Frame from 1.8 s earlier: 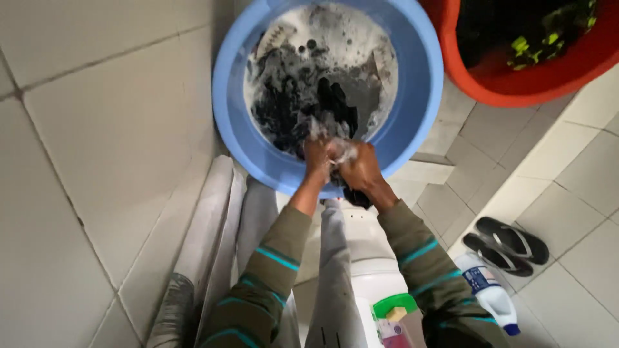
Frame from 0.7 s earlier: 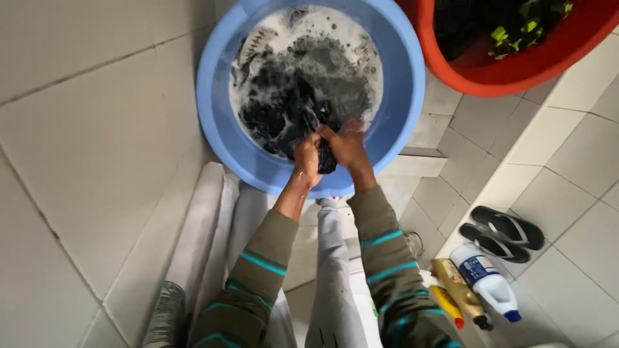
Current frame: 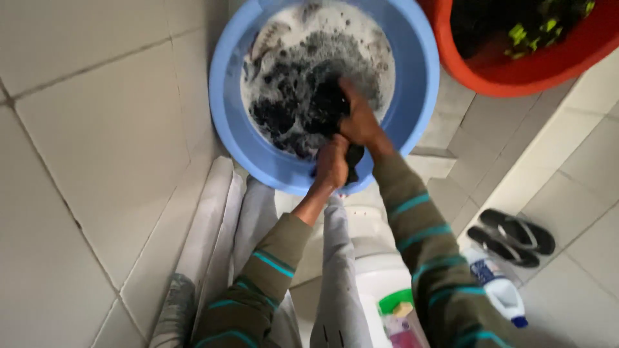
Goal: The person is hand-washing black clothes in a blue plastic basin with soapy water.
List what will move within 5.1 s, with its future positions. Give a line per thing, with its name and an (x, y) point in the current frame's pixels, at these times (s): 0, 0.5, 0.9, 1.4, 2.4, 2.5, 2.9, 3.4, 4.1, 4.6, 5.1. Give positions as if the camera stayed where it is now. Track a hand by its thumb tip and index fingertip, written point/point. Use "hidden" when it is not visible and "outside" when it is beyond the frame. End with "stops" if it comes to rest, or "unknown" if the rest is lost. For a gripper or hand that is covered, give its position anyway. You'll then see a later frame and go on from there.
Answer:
black garment: (339, 126) (325, 156) (325, 128) (303, 97) (320, 122) (329, 122) (334, 111) (345, 129) (349, 140) (354, 154) (353, 171)
left hand: (342, 147)/(346, 144) (322, 126)/(328, 134) (300, 116)/(310, 114) (304, 119)/(298, 127) (328, 134)/(336, 132) (328, 141)/(336, 138) (322, 162)/(322, 154) (329, 121)/(351, 125) (351, 166)/(357, 160) (353, 174)/(358, 177) (362, 202)/(356, 158)
right hand: (332, 120)/(338, 82) (320, 155)/(327, 160) (320, 127)/(332, 115) (312, 91)/(315, 75) (362, 127)/(347, 122) (355, 116)/(338, 111) (353, 77)/(349, 60) (325, 141)/(331, 132) (367, 129)/(346, 86) (356, 121)/(348, 119) (358, 157)/(359, 148)

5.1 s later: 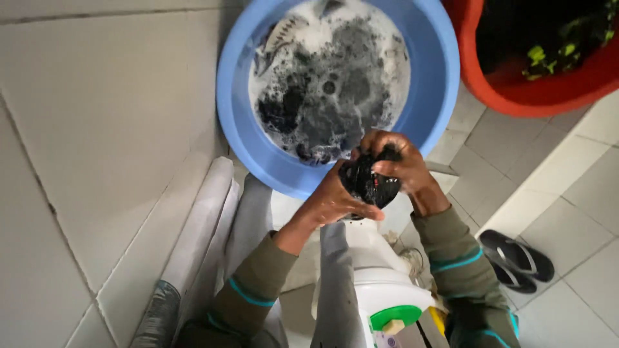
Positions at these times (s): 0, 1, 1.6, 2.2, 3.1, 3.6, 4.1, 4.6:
black garment: (370, 178) (559, 48) hidden hidden hidden hidden hidden hidden
black garment: (280, 109) (280, 109) (280, 109) (311, 108) (332, 135) (335, 126) (346, 117) (350, 128)
left hand: (378, 212)/(373, 164) (373, 176)/(354, 143) (328, 147)/(316, 133) (318, 139)/(302, 133) (337, 133)/(337, 126) (338, 125)/(341, 141) (354, 141)/(354, 149) (347, 130)/(348, 140)
right hand: (379, 164)/(380, 155) (578, 81)/(551, 65) (328, 58)/(335, 24) (323, 133)/(330, 123) (342, 141)/(349, 151) (350, 142)/(347, 114) (348, 114)/(356, 101) (347, 121)/(357, 126)

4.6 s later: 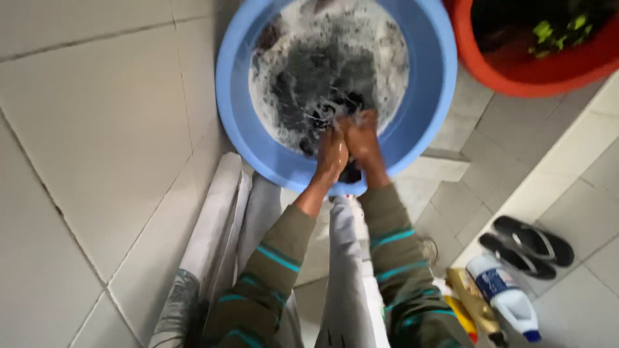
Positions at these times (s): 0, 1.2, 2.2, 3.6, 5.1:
black garment: (343, 126) (335, 130) (339, 130) (325, 179) (373, 148)
left hand: (344, 128)/(346, 138) (326, 98)/(342, 112) (343, 151)/(333, 131) (338, 243)/(348, 228) (225, 149)/(217, 151)
right hand: (342, 119)/(353, 124) (316, 181)/(316, 167) (337, 148)/(339, 125) (339, 203)/(329, 189) (526, 89)/(497, 84)

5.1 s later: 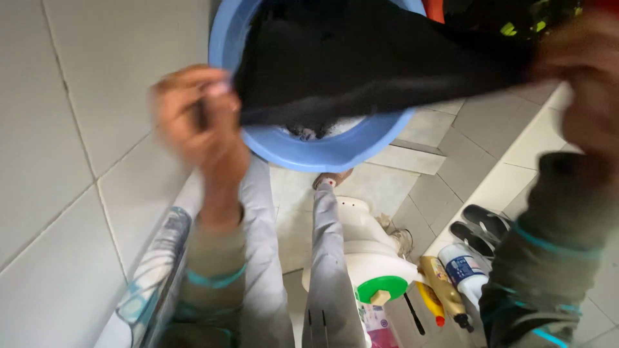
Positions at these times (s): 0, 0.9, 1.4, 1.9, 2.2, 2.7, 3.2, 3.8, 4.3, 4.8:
black garment: (353, 58) (318, 45) (318, 50) (324, 59) (327, 63) (323, 75) (329, 96) (329, 101) (326, 70) (323, 100)
left hand: (219, 87)/(211, 90) (300, 105)/(293, 98) (297, 103)/(303, 106) (319, 88)/(325, 95) (327, 83)/(327, 92) (333, 88)/(332, 101) (329, 101)/(332, 110) (329, 99)/(332, 106) (326, 91)/(328, 99) (316, 80)/(320, 88)
right hand: (500, 56)/(475, 53) (309, 111)/(305, 112) (328, 102)/(327, 87) (328, 98)/(330, 112) (337, 69)/(339, 72) (342, 76)/(343, 70) (333, 86)/(334, 90) (332, 97)/(333, 82) (322, 77)/(328, 76) (302, 118)/(306, 118)

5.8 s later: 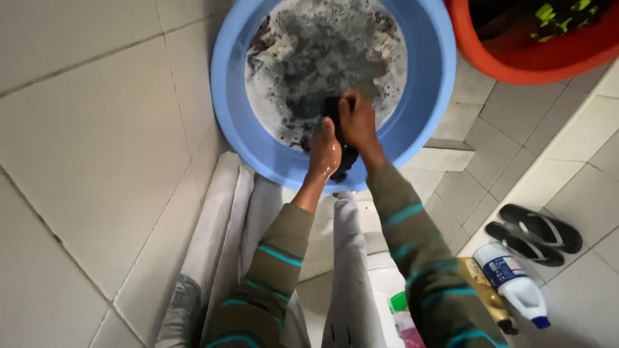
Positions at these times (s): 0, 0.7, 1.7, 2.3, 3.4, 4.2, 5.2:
black garment: (339, 130) (328, 117) (325, 112) (322, 111) (329, 134) (341, 139) (414, 138)
left hand: (330, 125)/(327, 126) (316, 117)/(323, 125) (320, 114)/(322, 137) (314, 113)/(321, 131) (326, 120)/(331, 122) (322, 163)/(325, 147) (286, 111)/(301, 85)
right hand: (339, 102)/(343, 104) (319, 131)/(326, 147) (326, 120)/(333, 128) (319, 132)/(327, 143) (341, 106)/(345, 125) (381, 146)/(371, 138) (565, 148)/(553, 136)

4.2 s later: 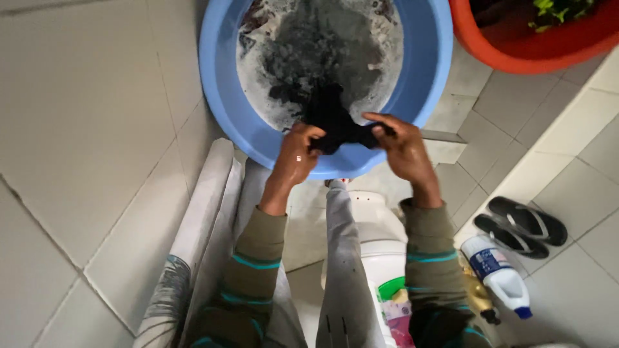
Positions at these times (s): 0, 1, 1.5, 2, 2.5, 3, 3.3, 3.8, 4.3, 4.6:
black garment: (336, 124) (410, 116) (311, 42) (320, 60) (310, 79) (307, 84) (313, 83) (316, 85) (318, 111) (317, 112)
left hand: (316, 150)/(320, 134) (279, 92)/(295, 64) (201, 70)/(204, 40) (273, 95)/(269, 75) (294, 142)/(292, 139) (302, 116)/(307, 114) (313, 117)/(322, 125) (308, 106)/(315, 114) (319, 110)/(321, 121) (302, 101)/(315, 110)
right hand: (376, 130)/(366, 122) (563, 119)/(551, 109) unknown

